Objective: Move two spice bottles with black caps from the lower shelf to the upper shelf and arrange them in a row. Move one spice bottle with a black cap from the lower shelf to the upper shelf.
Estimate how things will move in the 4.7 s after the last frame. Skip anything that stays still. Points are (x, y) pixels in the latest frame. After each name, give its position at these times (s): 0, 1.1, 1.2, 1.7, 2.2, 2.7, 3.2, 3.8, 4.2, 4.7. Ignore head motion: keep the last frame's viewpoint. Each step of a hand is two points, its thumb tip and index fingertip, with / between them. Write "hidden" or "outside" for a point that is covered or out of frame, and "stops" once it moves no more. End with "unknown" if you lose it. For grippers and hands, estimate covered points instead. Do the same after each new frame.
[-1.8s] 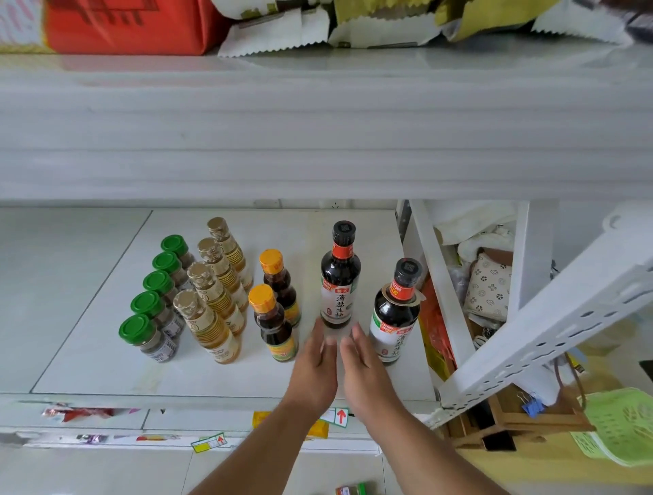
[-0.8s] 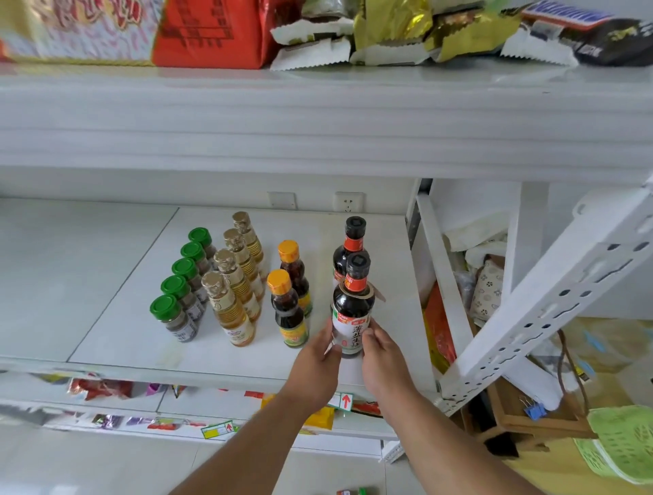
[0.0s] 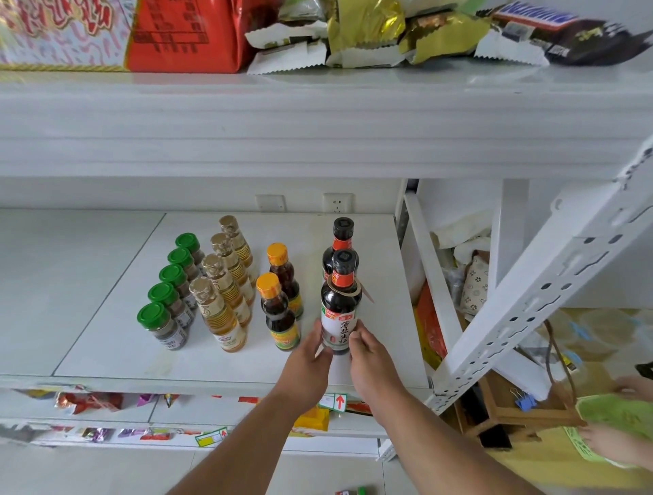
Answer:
left hand: (331, 345)/(337, 312) (294, 442)/(259, 401) outside/(224, 452) outside unknown
right hand: (355, 330)/(352, 314) (328, 408)/(328, 374) (298, 456)/(296, 407) outside unknown

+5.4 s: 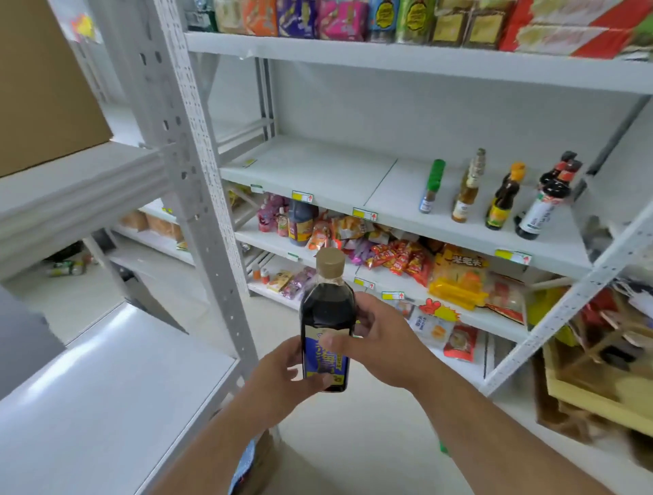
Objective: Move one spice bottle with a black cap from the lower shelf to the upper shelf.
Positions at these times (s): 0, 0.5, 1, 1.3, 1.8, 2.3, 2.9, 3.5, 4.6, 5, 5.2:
dark bottle with blue label and gold cap: (328, 327) (481, 301) (575, 282) (593, 262) (599, 237) (594, 219) (579, 219) (579, 221) (582, 218) stops
left hand: (329, 379)/(321, 349) (477, 350)/(468, 324) (563, 322)/(555, 297) (580, 295)/(572, 275) (592, 266)/(584, 251) (594, 244)/(585, 228) (581, 241)/(578, 223) (587, 240)/(584, 218) (592, 238)/(585, 216) (587, 239)/(561, 217) (581, 241)/(554, 219)
right hand: (326, 339)/(326, 305) (491, 308)/(496, 279) (596, 275)/(594, 257) (603, 257)/(607, 242) (610, 230)/(614, 219) (604, 216)/(608, 204) (582, 213)/(593, 204) (587, 220)/(585, 219) (590, 219)/(590, 214) (599, 217)/(598, 218) (603, 222)/(601, 222)

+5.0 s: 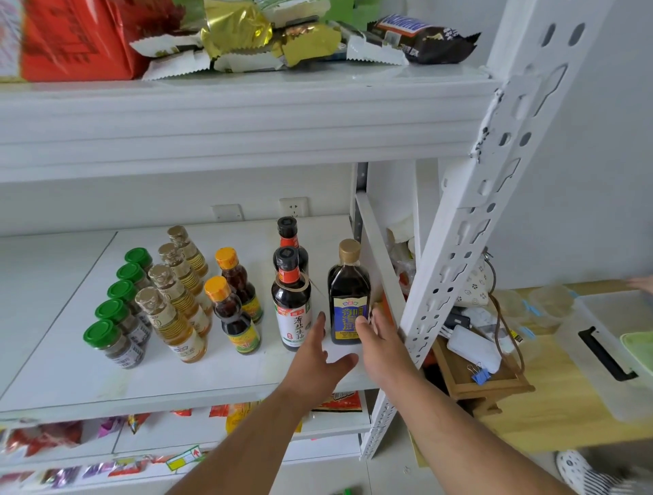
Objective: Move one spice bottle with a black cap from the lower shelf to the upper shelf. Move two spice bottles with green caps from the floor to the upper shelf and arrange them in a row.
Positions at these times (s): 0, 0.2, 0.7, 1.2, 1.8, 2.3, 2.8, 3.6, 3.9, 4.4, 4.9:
left hand: (357, 353)/(323, 309) (350, 365)/(313, 321) (294, 459)/(269, 411) outside outside outside outside outside outside outside outside
right hand: (360, 313)/(366, 298) (366, 325)/(370, 309) (367, 426)/(371, 397) outside outside outside outside outside outside outside outside

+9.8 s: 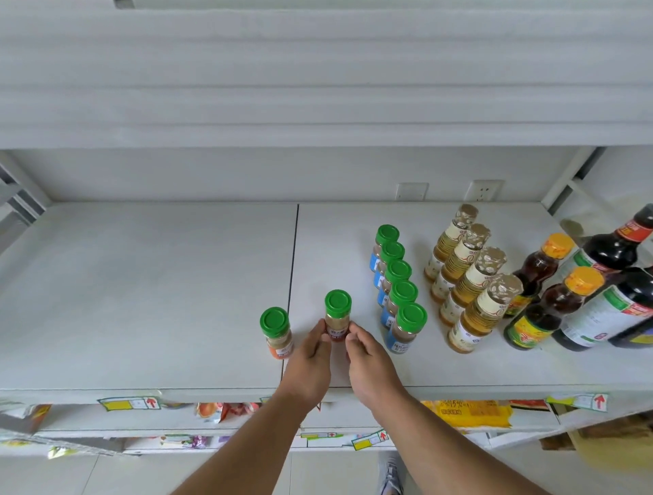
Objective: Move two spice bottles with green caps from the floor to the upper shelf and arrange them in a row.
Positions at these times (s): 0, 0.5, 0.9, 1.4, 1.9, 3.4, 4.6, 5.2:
green-capped spice jar with orange label: (338, 315) (339, 262) (335, 253) (334, 247) stops
green-capped spice jar with orange label: (278, 333) (278, 333) (278, 333) (278, 333) (278, 333) (333, 330) (334, 279) (335, 267)
left hand: (328, 336)/(330, 318) (335, 280)/(336, 270) (331, 273)/(325, 261) (329, 266)/(318, 257) (340, 349)/(344, 330) (318, 363)/(332, 336) (323, 307)/(333, 284) (326, 295)/(334, 273)
right hand: (349, 334)/(344, 321) (346, 280)/(343, 271) (343, 272)/(339, 264) (342, 268)/(336, 261) (338, 330)/(330, 326) (352, 356)/(342, 337) (340, 299)/(329, 285) (340, 285)/(331, 271)

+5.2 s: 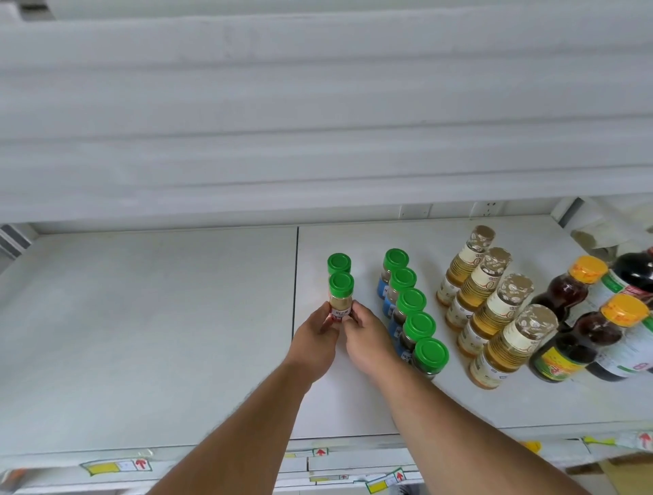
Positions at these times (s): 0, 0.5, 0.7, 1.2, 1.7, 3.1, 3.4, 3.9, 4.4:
left hand: (333, 328)/(341, 303) (329, 350)/(321, 324) (349, 417)/(350, 378) outside outside outside outside outside outside
right hand: (348, 317)/(337, 302) (344, 364)/(346, 341) (359, 466)/(350, 443) outside outside outside outside outside outside

